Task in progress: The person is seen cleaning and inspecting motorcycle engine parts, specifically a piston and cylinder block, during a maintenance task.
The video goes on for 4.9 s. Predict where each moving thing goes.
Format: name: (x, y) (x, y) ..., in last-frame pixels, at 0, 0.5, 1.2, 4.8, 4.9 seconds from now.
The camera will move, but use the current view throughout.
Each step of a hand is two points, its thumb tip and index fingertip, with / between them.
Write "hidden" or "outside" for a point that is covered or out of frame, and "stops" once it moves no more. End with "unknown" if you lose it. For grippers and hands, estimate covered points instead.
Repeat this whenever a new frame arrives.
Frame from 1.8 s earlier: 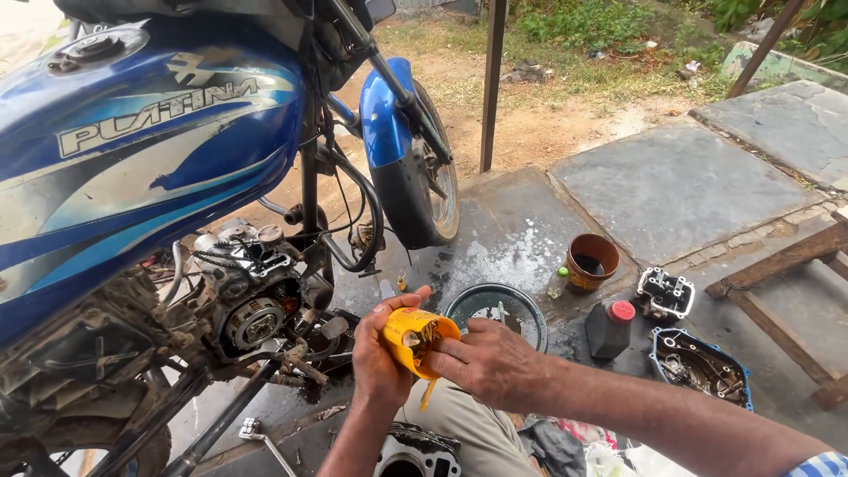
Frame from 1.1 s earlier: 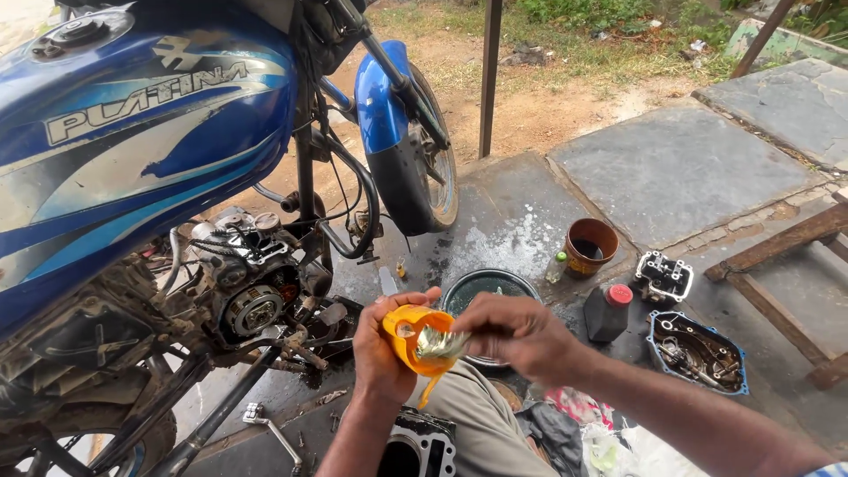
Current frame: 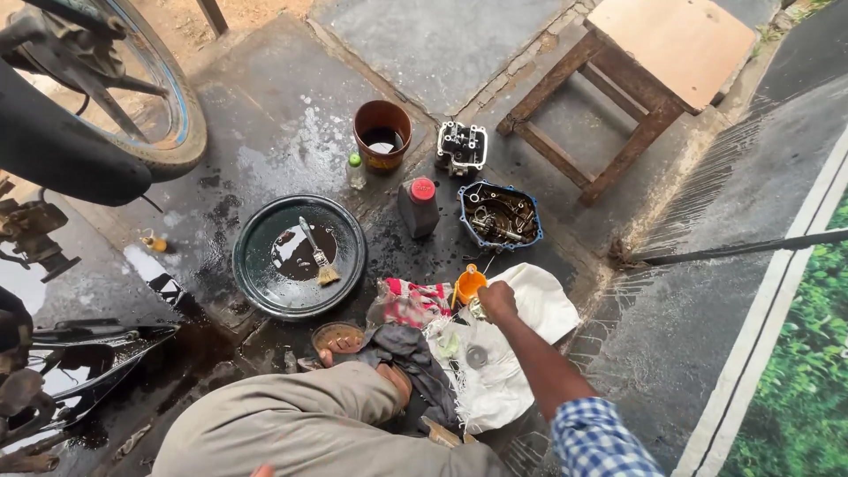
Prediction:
gold foil packet: (477, 307) (432, 295) outside hidden hidden
right hand: (478, 288)/(484, 294) (445, 266)/(428, 271) (288, 460)/(275, 456) unknown

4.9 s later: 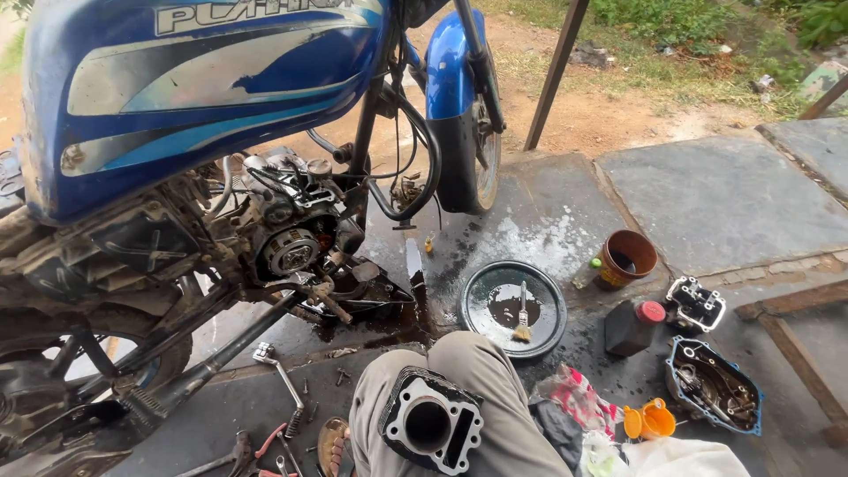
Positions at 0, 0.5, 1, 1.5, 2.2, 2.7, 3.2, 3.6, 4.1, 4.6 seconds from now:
gold foil packet: hidden hidden (441, 449) (431, 415) (419, 395) (439, 394) (446, 394) (458, 388) (470, 386) (478, 382)

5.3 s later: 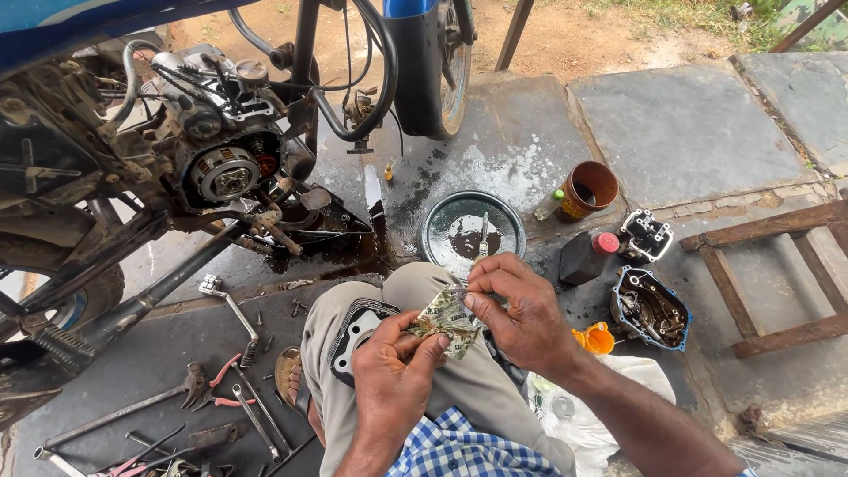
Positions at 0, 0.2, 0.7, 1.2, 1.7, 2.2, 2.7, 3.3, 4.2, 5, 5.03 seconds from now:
gold foil packet: (448, 322) (436, 314) (431, 314) (434, 306) (435, 318) (436, 317) (431, 318) (436, 332) (441, 360) stops
left hand: (440, 340)/(425, 314) (429, 332)/(414, 310) (415, 327)/(407, 300) (415, 320)/(411, 296) (418, 330)/(416, 305) (424, 333)/(412, 300) (415, 336)/(405, 306) (422, 347)/(415, 315) (430, 354)/(426, 336) stops
right hand: (468, 301)/(472, 295) (464, 305)/(468, 299) (456, 303)/(460, 293) (464, 297)/(463, 296) (463, 300)/(457, 301) (470, 307)/(467, 309) (468, 326)/(460, 325) (465, 334)/(469, 301) (450, 360)/(446, 336) (452, 374)/(445, 352) (452, 373)/(445, 348)

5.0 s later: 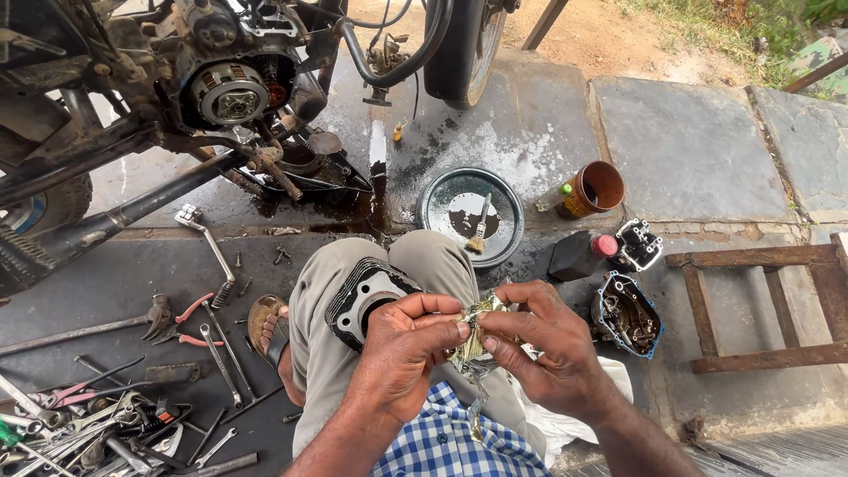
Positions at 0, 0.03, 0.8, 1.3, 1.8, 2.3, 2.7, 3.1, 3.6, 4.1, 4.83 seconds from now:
gold foil packet: (474, 334) (474, 334) (478, 314) (478, 303) (483, 289) (482, 294) (483, 297) (489, 293) (470, 320) (471, 323) (473, 300)
left hand: (462, 328)/(457, 308) (462, 327)/(458, 307) (455, 312)/(449, 292) (456, 311)/(452, 291) (465, 311)/(466, 293) (458, 303)/(463, 292) (457, 297)/(464, 292) (491, 312)/(474, 282) (461, 330)/(462, 305) (463, 338)/(466, 316) (468, 313)/(468, 293)
right hand: (485, 350)/(483, 326) (485, 348)/(484, 322) (513, 346)/(511, 329) (503, 322)/(502, 305) (512, 313)/(507, 311) (514, 319)/(512, 308) (515, 320)/(516, 305) (503, 331)/(511, 318) (477, 386)/(476, 360) (489, 376)/(498, 347) (499, 322)/(493, 286)

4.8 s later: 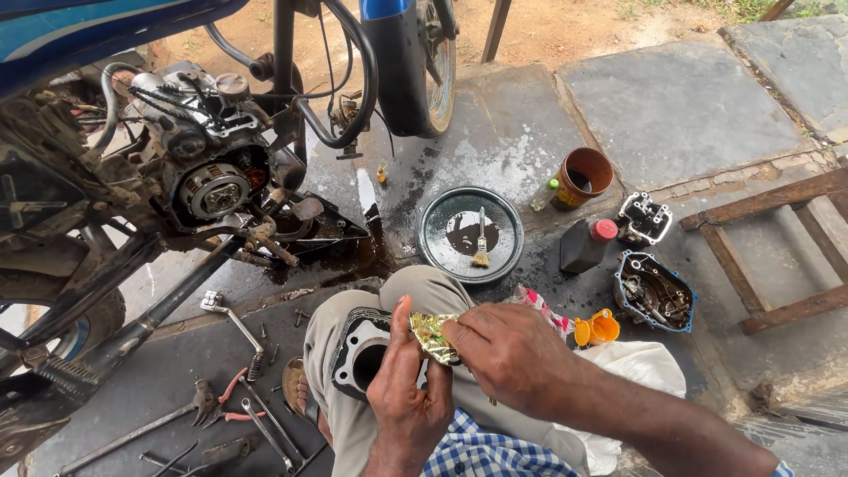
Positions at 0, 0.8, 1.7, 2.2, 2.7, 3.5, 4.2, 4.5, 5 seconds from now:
gold foil packet: (435, 337) (445, 328) (448, 319) (445, 315) (450, 303) (444, 305) (533, 359) (523, 345) (508, 330)
metal piston rings: hidden hidden hidden (465, 314) (469, 311) (509, 305) (566, 299) (558, 309) (546, 321)
left hand: (435, 349)/(429, 330) (425, 335)/(422, 330) (430, 328)/(429, 330) (434, 326)/(436, 333) (449, 325)/(442, 317) (415, 310)/(421, 308) (535, 345)/(533, 337) (529, 342)/(525, 321) (534, 330)/(523, 295)
right hand: (463, 352)/(445, 320) (450, 342)/(449, 325) (452, 323)/(455, 316) (474, 334)/(459, 305) (474, 324)/(471, 316) (536, 310)/(521, 303) (595, 313)/(585, 320) (589, 314)/(578, 320) (555, 341)/(564, 326)

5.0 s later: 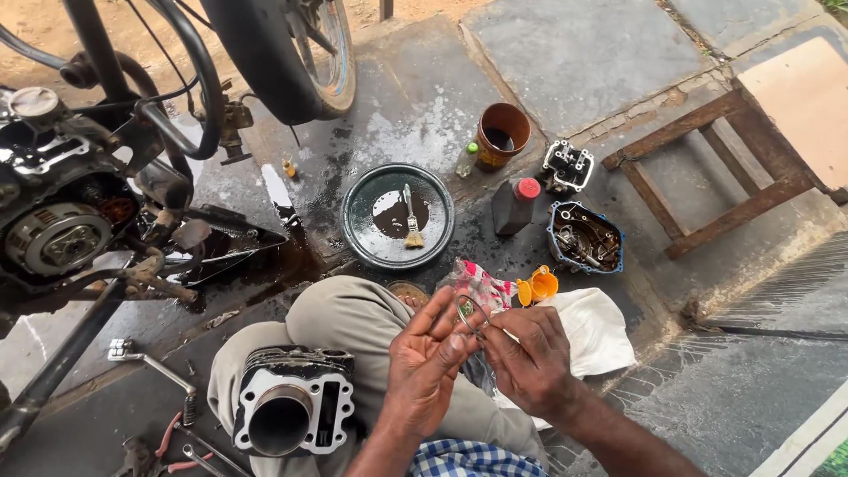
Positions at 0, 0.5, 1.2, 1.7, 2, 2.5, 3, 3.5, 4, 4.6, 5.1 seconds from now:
metal piston rings: (470, 319) (464, 320) (459, 317) (463, 322) (463, 322) (460, 317) (410, 352) (377, 366) (374, 378) (345, 434) (347, 438)
left hand: (456, 334)/(447, 290) (465, 342)/(450, 295) (467, 340)/(472, 326) (464, 342)/(467, 328) (445, 347)/(449, 330) (411, 460)/(414, 427) (287, 453)/(192, 422) (313, 438)/(237, 403) (312, 440)/(238, 404) (279, 466)/(336, 386) (277, 417)/(354, 378)
right hand: (482, 341)/(486, 325) (472, 350)/(471, 334) (466, 344)/(468, 331) (467, 345)/(469, 333) (479, 338)/(475, 331) (492, 324)/(482, 329) (447, 351)/(438, 357) (410, 366)/(401, 368) (409, 372)/(402, 382) (377, 459)/(363, 440) (387, 466)/(370, 442)

